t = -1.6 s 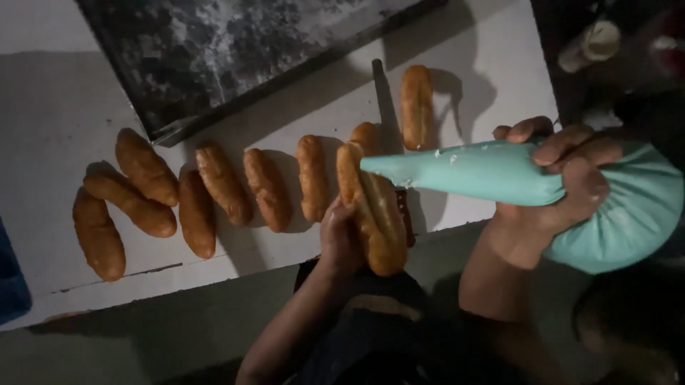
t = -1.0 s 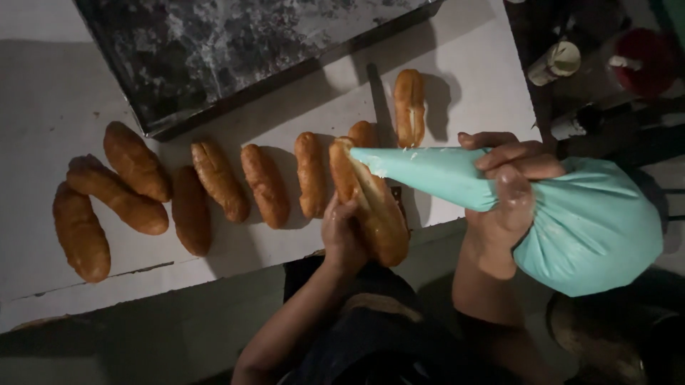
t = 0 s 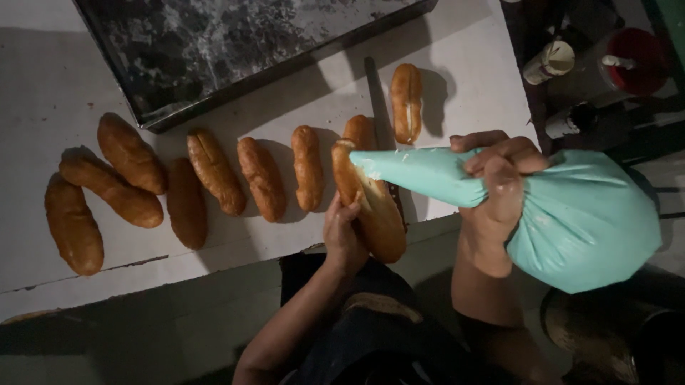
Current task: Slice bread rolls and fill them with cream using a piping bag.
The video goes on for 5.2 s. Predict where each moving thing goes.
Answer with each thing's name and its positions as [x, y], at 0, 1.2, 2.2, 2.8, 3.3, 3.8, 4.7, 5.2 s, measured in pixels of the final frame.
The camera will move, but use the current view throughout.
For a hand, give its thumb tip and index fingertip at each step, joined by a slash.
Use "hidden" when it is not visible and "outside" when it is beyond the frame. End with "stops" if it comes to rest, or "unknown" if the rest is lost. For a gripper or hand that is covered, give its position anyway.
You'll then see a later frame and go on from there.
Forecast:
turquoise piping bag: [527, 200] [532, 230] [648, 309] [634, 288] [578, 257] [561, 249] [551, 234] [510, 201]
golden slit bread roll: [369, 202] [349, 169] [455, 176] [453, 159] stops
golden slit bread roll: [359, 132] [359, 132] [359, 132] [359, 132] [343, 160] [376, 226] [358, 195] [345, 195]
left hand: [355, 208]/[361, 174] [323, 178]/[328, 154] [430, 169]/[434, 160] [372, 181]/[372, 158] [344, 166]/[328, 160] [360, 247]/[355, 226] [338, 195]/[362, 187] [305, 199]/[351, 179]
right hand: [493, 161]/[488, 180] [514, 214]/[506, 198] [646, 296]/[664, 263] [641, 290]/[651, 270] [589, 249]/[574, 244] [575, 227]/[566, 227] [541, 219]/[541, 217] [483, 185]/[476, 184]

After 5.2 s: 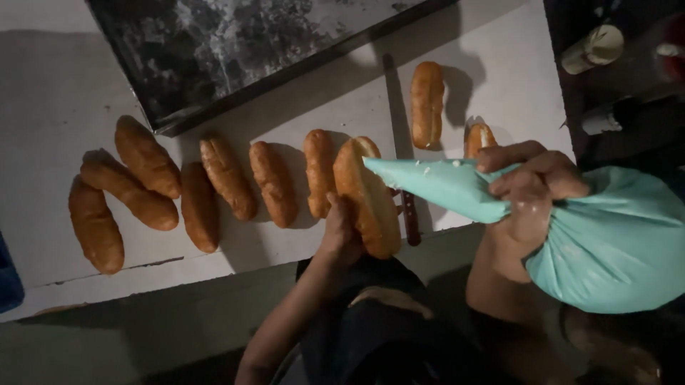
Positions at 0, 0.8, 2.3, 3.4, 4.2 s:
turquoise piping bag: [548, 212] [530, 206] [574, 273] [596, 257] [586, 241]
golden slit bread roll: [367, 197] [365, 193] [357, 139] [342, 155] [342, 155]
golden slit bread roll: [320, 173] [320, 173] hidden [303, 170] [367, 262]
left hand: [327, 197]/[374, 174] [326, 189]/[374, 170] [308, 137]/[350, 115] [312, 183]/[287, 161] [355, 269]/[355, 250]
right hand: [518, 194]/[510, 190] [496, 169]/[491, 185] [583, 266]/[530, 250] [611, 250]/[583, 234] [604, 232]/[581, 218]

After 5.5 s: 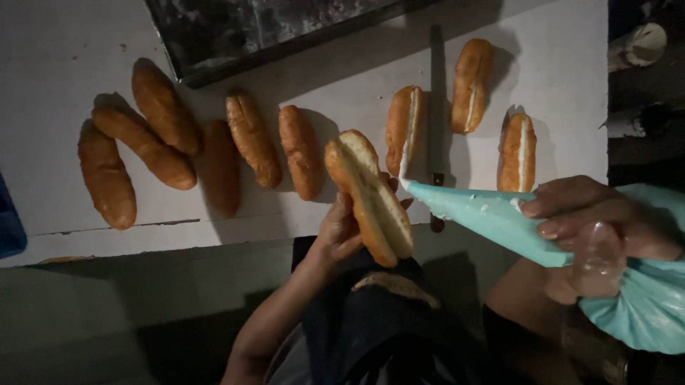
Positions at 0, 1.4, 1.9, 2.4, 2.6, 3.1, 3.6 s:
turquoise piping bag: [583, 241] [556, 200] [560, 214] [560, 225] [560, 230] [555, 244] [587, 269]
golden slit bread roll: [369, 198] [384, 192] [381, 185] [373, 170] [369, 166] [356, 153] [346, 159]
left hand: [338, 194]/[378, 170] [349, 186]/[394, 163] [342, 178]/[391, 163] [333, 162]/[387, 146] [329, 159]/[386, 143] [314, 148]/[367, 126] [319, 148]/[341, 132]
right hand: [555, 249]/[620, 227] [571, 187]/[520, 147] [562, 192]/[516, 175] [583, 204]/[516, 203] [584, 209]/[514, 210] [558, 228]/[522, 233] [640, 275]/[549, 262]

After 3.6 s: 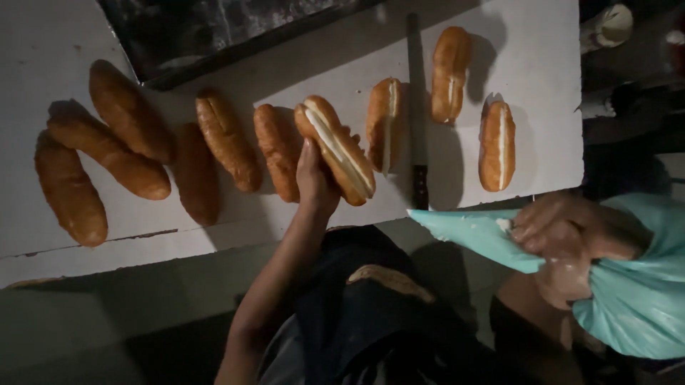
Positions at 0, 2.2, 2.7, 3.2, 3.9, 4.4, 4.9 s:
turquoise piping bag: [578, 251] [560, 206] [509, 199] [464, 192] [456, 224] [490, 188] [489, 177]
golden slit bread roll: [335, 150] [370, 178] stops
golden slit bread roll: [277, 152] [285, 204] [193, 315] [149, 259] [198, 246] [262, 257] [299, 245]
left hand: [306, 140]/[328, 122] [315, 224]/[300, 200] [289, 259]/[305, 217] [261, 232]/[275, 199] [254, 200]/[316, 181] [291, 192]/[358, 168] [309, 195]/[370, 171]
right hand: [630, 255]/[541, 246] [608, 167]/[583, 175] unknown

